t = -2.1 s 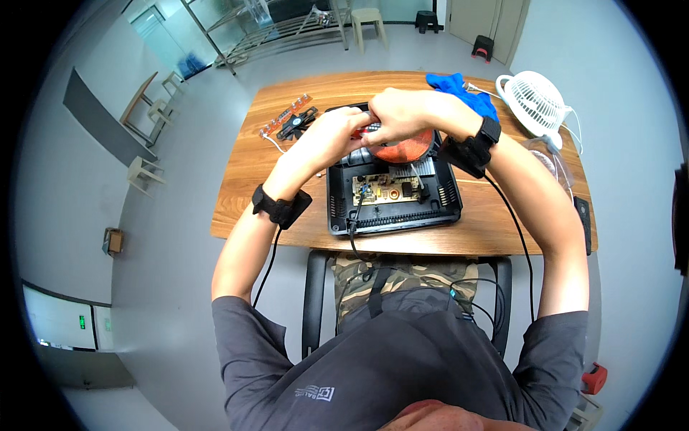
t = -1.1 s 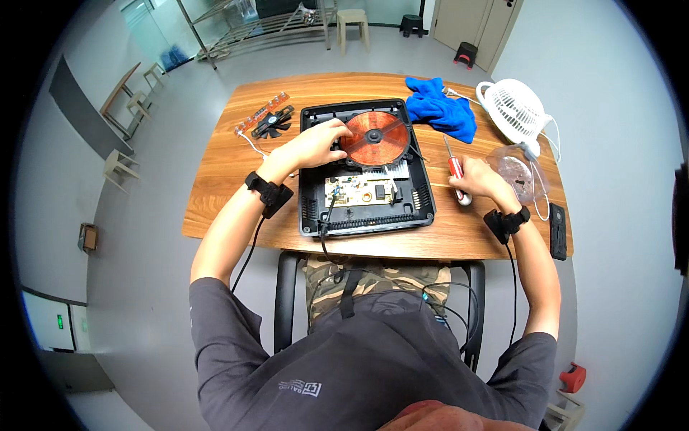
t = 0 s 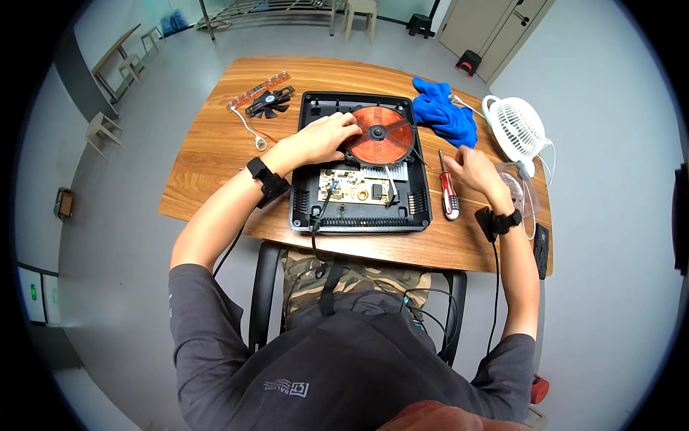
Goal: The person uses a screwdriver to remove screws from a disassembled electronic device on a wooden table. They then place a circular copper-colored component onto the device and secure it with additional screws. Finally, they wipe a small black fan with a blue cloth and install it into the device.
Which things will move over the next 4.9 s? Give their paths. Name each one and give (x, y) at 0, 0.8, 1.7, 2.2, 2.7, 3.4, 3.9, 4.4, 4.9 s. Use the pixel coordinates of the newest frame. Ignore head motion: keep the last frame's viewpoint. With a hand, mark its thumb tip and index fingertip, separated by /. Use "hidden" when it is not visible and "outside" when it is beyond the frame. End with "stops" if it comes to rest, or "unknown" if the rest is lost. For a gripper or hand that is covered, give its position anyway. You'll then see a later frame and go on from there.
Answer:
round copper coil: (379, 134) (376, 137) (370, 139) (363, 156) (368, 165) (363, 170) (361, 170) (356, 171) (351, 175)
left hand: (339, 155)/(359, 132) (341, 158)/(359, 138) (337, 162)/(350, 146) (324, 181)/(338, 167) (330, 179)/(349, 170) (323, 178)/(341, 168) (320, 183)/(338, 176) stops
right hand: (443, 158)/(459, 163) (387, 134)/(394, 115) (372, 127)/(380, 120) (368, 138)/(373, 122) (373, 137)/(371, 129) (368, 147)/(365, 135) (365, 148)/(363, 136) (363, 147)/(360, 136) (371, 143)/(364, 140)

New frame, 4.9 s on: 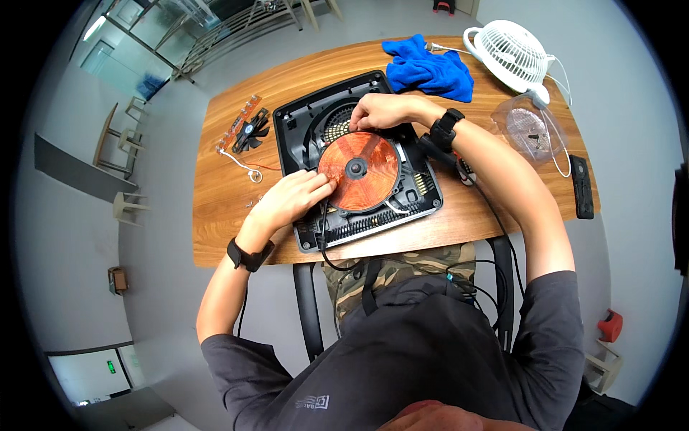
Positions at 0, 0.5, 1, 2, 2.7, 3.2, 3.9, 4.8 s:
red and white screwdriver: (464, 170) (464, 170) (464, 170) (464, 170) (464, 170) (464, 170) (457, 162) (455, 136)
small metal screw: hidden hidden hidden hidden hidden hidden (263, 196) (251, 176)
left hand: (318, 197)/(333, 184) (315, 201)/(328, 188) (315, 205)/(328, 189) (310, 205)/(336, 184) (310, 207)/(335, 183) (236, 189)/(238, 183) (260, 199)/(258, 195) (248, 182)/(249, 177)
right hand: (359, 131)/(352, 130) (351, 135)/(346, 133) (350, 136)/(346, 132) (363, 144)/(363, 140) (366, 141)/(371, 138) (367, 132)/(370, 128) (438, 136)/(452, 117) (464, 140)/(471, 123)

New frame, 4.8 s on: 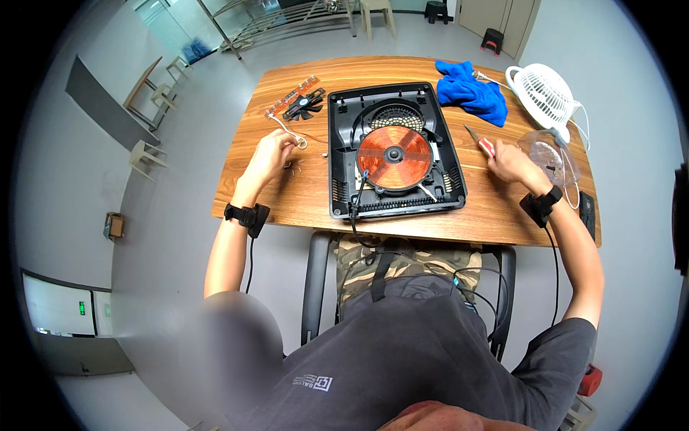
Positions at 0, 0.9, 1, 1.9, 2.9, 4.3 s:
red and white screwdriver: (487, 148) (408, 137) (408, 136) (418, 137) (398, 147) (372, 161)
round copper coil: (394, 155) (394, 155) (394, 155) (394, 155) (394, 156) (399, 172)
small metal screw: (297, 141) (369, 164) (370, 164) (375, 167) (378, 187) hidden
left hand: (293, 146)/(295, 142) (370, 170)/(368, 162) (370, 171)/(368, 162) (375, 172)/(378, 159) (376, 197)/(384, 162) (375, 199)/(376, 171)
right hand: (491, 159)/(499, 146) (422, 134)/(421, 123) (422, 133)/(421, 123) (420, 131)/(425, 121) (409, 137)/(411, 124) (378, 153)/(378, 133)

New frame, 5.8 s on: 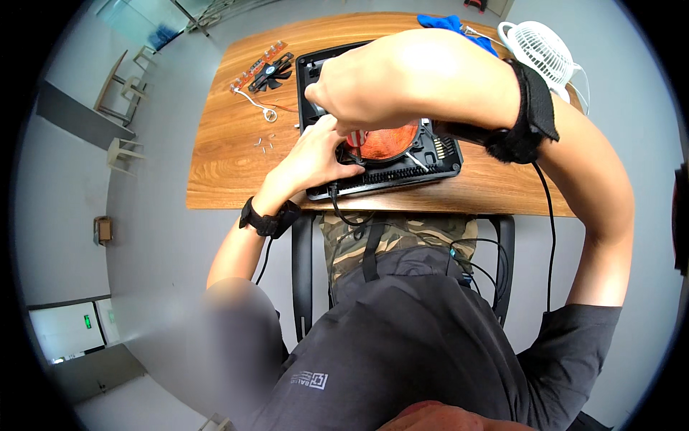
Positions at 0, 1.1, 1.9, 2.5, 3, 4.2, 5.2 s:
round copper coil: (382, 138) (388, 142) (392, 138) (389, 143) (379, 144) (359, 149) (383, 149)
left hand: (358, 171)/(360, 133) (358, 172)/(359, 139) (360, 173)/(362, 135) (359, 170)/(353, 144) (359, 174)/(359, 138) (361, 170)/(362, 134) (274, 136)/(271, 129)
right hand: (351, 112)/(346, 96) (363, 116)/(353, 102) (361, 120)/(371, 109) (356, 127)/(373, 114) (361, 131)/(360, 113) (369, 138)/(371, 120) (376, 129)/(381, 121)

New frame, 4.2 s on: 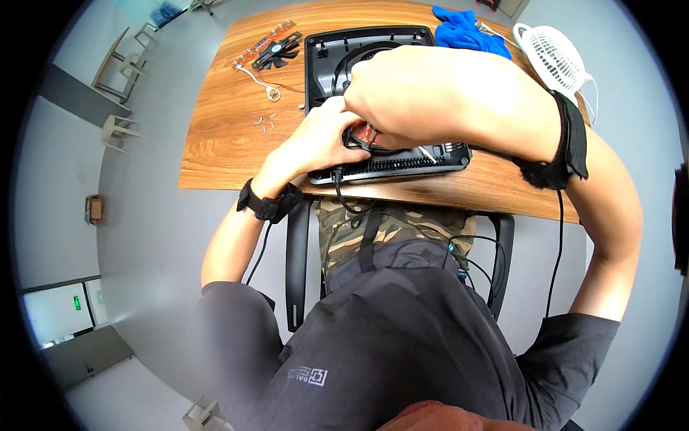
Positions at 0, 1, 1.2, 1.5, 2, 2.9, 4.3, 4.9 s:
red and white screwdriver: (370, 135) (363, 132) (368, 118) (376, 95) (392, 49) (414, 64) (449, 48) (451, 46)
round copper coil: (371, 135) (400, 136) (400, 136) (400, 136) (400, 136) (400, 136) (400, 136) (409, 95)
small metal screw: hidden hidden hidden (274, 109) (340, 94) (366, 94) (408, 78) (435, 76)
left hand: (364, 157)/(367, 121) (273, 118)/(271, 111) (273, 119)/(269, 115) (275, 115)/(271, 112) (336, 100)/(332, 93) (363, 100)/(361, 91) (409, 84)/(400, 76) (394, 108)/(385, 75)
right hand: (379, 124)/(382, 105) (388, 115)/(392, 108) (380, 115)/(386, 107) (384, 117)/(388, 107) (398, 44)/(428, 32) (422, 58)/(448, 59) (447, 35)/(467, 32) (451, 33)/(460, 24)

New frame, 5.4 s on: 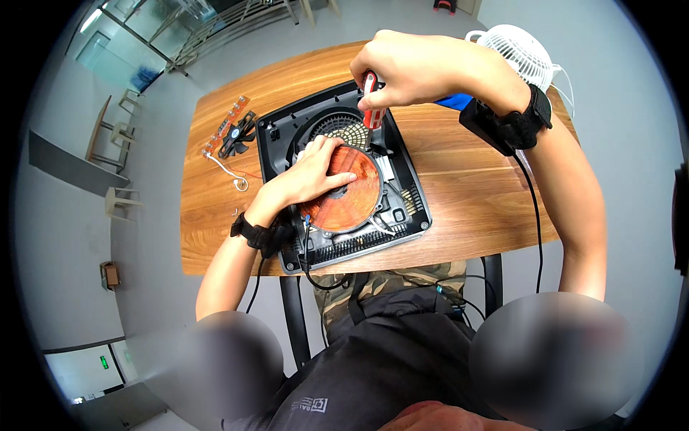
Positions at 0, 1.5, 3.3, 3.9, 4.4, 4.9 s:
red and white screwdriver: (372, 113) (359, 125) (368, 123) (370, 121) (359, 124) (357, 120)
left hand: (352, 179)/(339, 142) (345, 177)/(344, 145) (334, 183)/(341, 159) (335, 183)/(340, 159) (330, 181)/(339, 156) (328, 180)/(337, 156)
right hand: (364, 105)/(377, 84) (326, 109)/(361, 96) (355, 100)/(356, 92) (361, 96)/(358, 88) (333, 119)/(343, 91) (338, 106)/(340, 85)

